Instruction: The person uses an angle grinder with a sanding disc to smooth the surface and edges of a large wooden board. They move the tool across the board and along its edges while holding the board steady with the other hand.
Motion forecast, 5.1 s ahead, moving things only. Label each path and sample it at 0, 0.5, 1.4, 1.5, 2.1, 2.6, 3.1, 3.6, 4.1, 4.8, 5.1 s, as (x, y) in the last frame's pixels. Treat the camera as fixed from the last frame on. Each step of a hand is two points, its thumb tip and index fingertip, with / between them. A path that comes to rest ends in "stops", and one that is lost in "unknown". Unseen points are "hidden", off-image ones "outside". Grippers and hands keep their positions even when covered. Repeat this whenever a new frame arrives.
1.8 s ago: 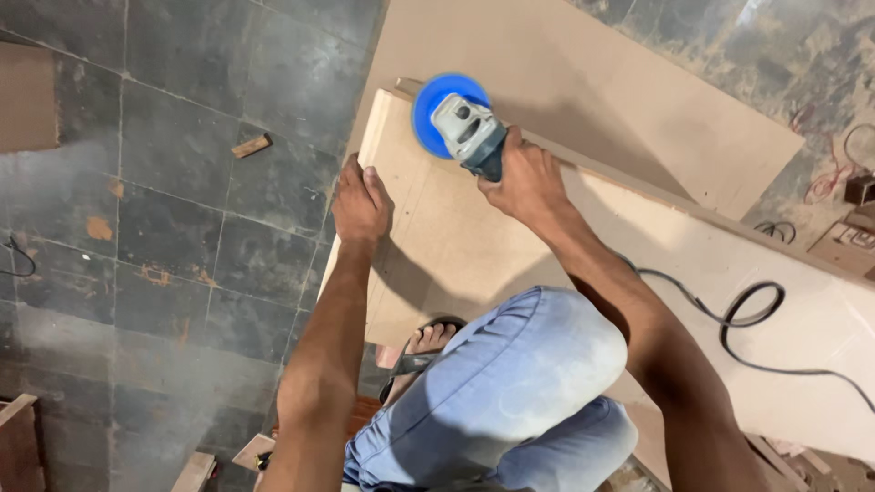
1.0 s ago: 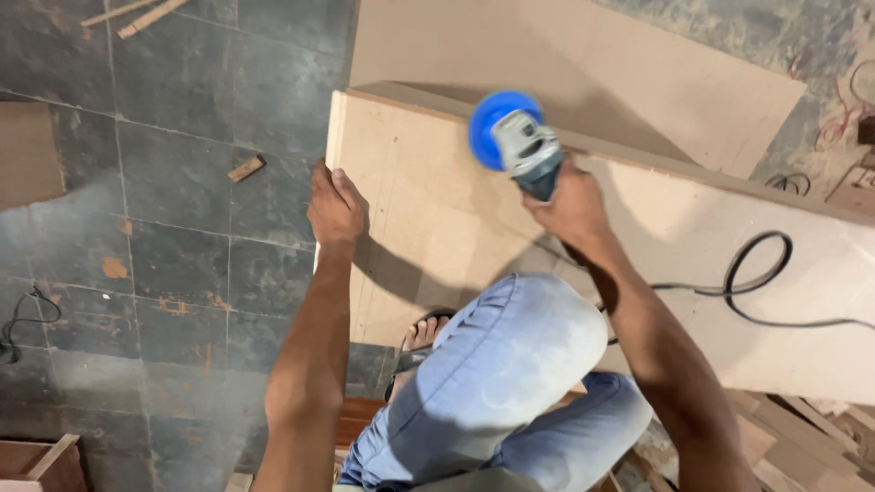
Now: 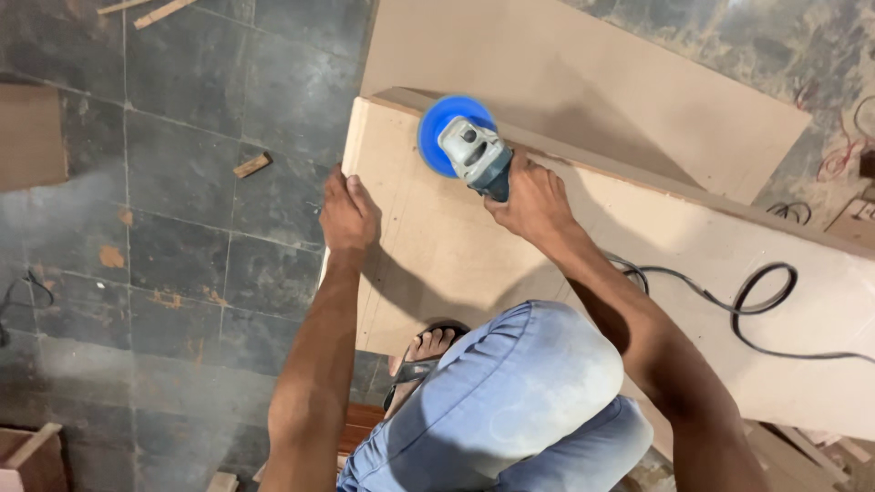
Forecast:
angle grinder with blue sanding disc: (474, 152) (573, 172) (457, 143) (482, 151) (570, 166) (641, 123) (588, 128) (500, 123) (446, 119) (519, 134) (542, 119)
left hand: (354, 180)/(338, 165) (353, 179)/(336, 163) (354, 179)/(338, 163) (352, 179)/(338, 162) (394, 153)/(381, 110) (446, 144)/(432, 100) (435, 141)/(426, 95) (395, 162)/(378, 123) (385, 167)/(350, 137) (383, 162)/(352, 132) (406, 140)/(392, 96)
right hand: (492, 199)/(519, 166) (565, 214)/(598, 193) (473, 190)/(501, 152) (493, 201)/(526, 162) (550, 204)/(578, 181) (613, 161)/(645, 143) (568, 164)/(599, 143) (494, 165)/(526, 144) (454, 165)/(483, 137) (514, 180)/(548, 155) (529, 160)/(566, 140)

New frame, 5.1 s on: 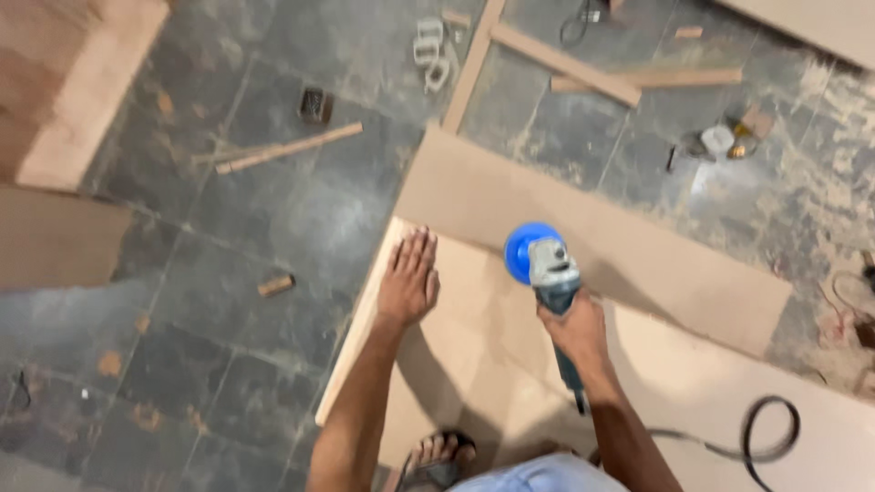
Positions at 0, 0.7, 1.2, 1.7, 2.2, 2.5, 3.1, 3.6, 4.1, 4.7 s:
angle grinder with blue sanding disc: (551, 271) (525, 281) (517, 272) (463, 234) (531, 273) (581, 284) (496, 253) (471, 241) (566, 283) (497, 264)
left hand: (433, 269)/(427, 233) (436, 268)/(421, 233) (424, 272)/(405, 240) (418, 272)/(404, 246) (424, 270)/(410, 238) (465, 260)/(462, 223) (418, 275)/(395, 245) (418, 278)/(398, 247) (442, 264)/(439, 227) (423, 284)/(394, 254)
right hand: (538, 303)/(570, 291) (519, 316)/(545, 292) (512, 307)/(541, 288) (471, 273)/(495, 254) (530, 315)/(561, 295) (563, 319)/(598, 308) (493, 291)/(523, 263) (476, 280)/(500, 262) (547, 316)/(579, 307) (492, 300)/(521, 278)

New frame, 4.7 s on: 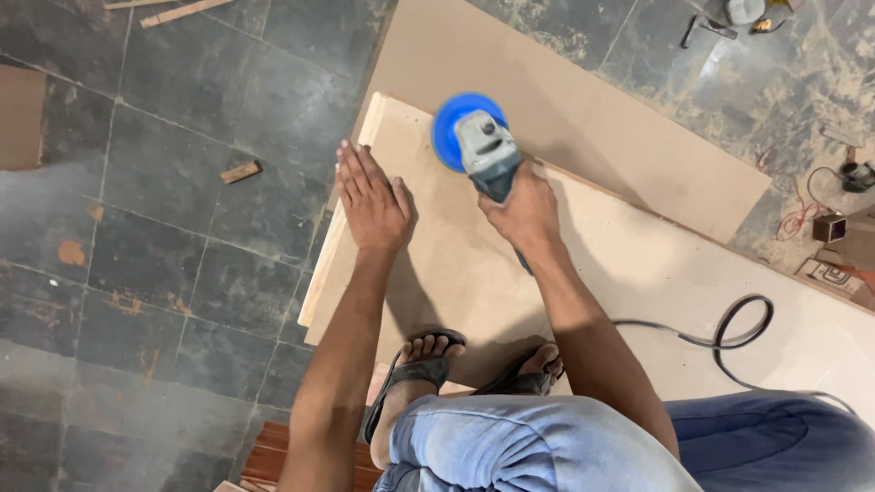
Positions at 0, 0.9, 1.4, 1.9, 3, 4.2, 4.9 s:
angle grinder with blue sanding disc: (485, 150) (557, 180) (642, 201) (529, 135) (646, 163) (571, 157) (689, 211)
left hand: (397, 181)/(357, 145) (430, 170)/(412, 125) (441, 149)/(432, 99) (437, 141)/(422, 93) (504, 168)/(512, 124) (500, 165)/(499, 117) (503, 165)/(498, 115)
right hand: (481, 196)/(515, 167) (544, 225)/(579, 212) (613, 235)/(641, 234) (518, 187)/(552, 168) (627, 201)/(660, 190) (563, 201)/(595, 182) (661, 239)/(686, 240)

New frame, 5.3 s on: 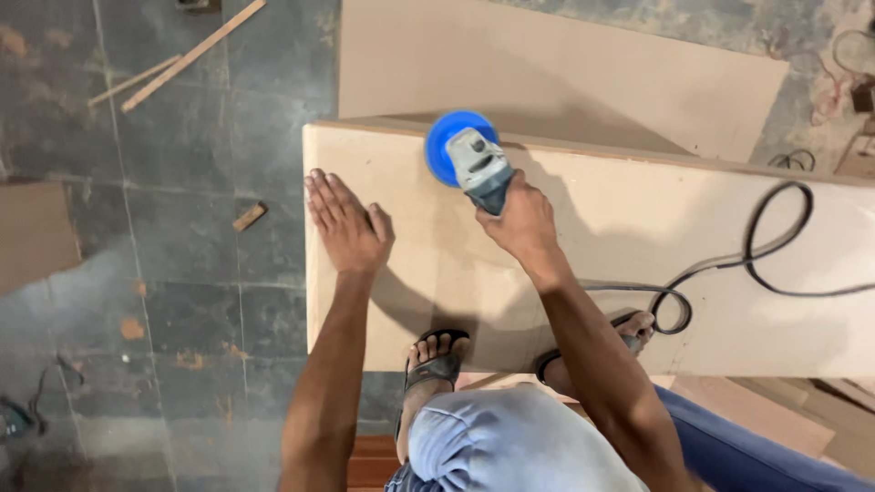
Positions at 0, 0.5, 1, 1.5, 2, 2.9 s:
angle grinder with blue sanding disc: (477, 164) (368, 139) (529, 165) (567, 165) (404, 140) (596, 153)
right hand: (482, 211)/(513, 185) (386, 187)/(412, 149) (524, 210)/(559, 188) (549, 204)/(583, 187) (418, 192)/(445, 156) (578, 194)/(611, 179)

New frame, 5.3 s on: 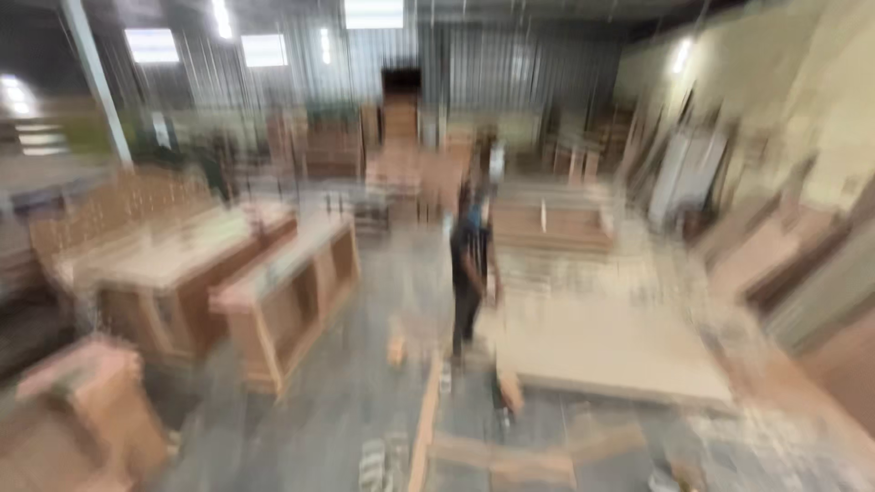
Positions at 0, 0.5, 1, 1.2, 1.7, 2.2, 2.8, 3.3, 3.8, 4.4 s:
left hand: outside/(379, 478) outside outside outside outside outside outside outside outside outside
right hand: outside/(578, 462) outside outside outside outside outside outside outside outside outside

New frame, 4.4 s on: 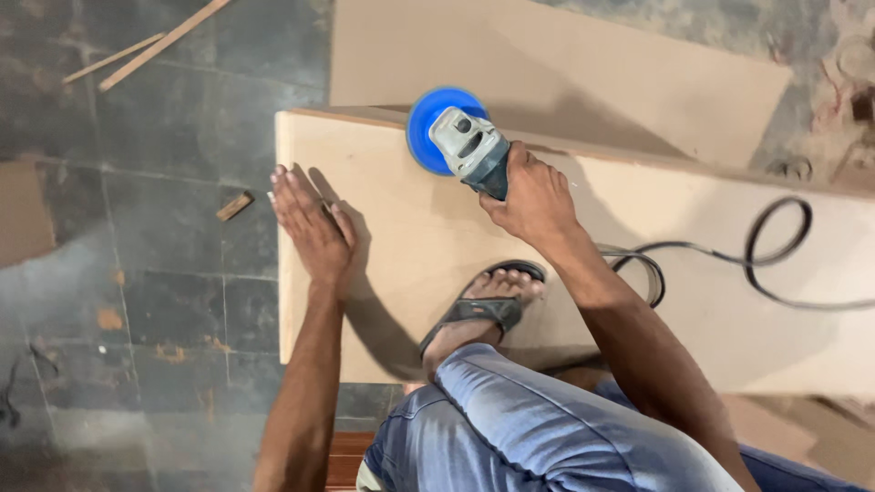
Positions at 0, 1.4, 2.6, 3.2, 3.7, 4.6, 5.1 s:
angle grinder with blue sanding disc: (468, 146) (383, 117) (671, 163) (527, 142) (590, 157) (730, 162) (687, 164)
left hand: (338, 200)/(293, 169) (331, 189)/(283, 158) (453, 167)/(448, 119) (410, 166)/(396, 116) (472, 160)/(463, 112) (512, 171)/(511, 121) (513, 171)/(513, 120)
right hand: (485, 197)/(514, 158) (409, 165)/(432, 123) (647, 205)/(686, 196) (537, 197)/(569, 164) (585, 208)/(624, 183) (705, 197)/(739, 188) (670, 205)/(702, 196)

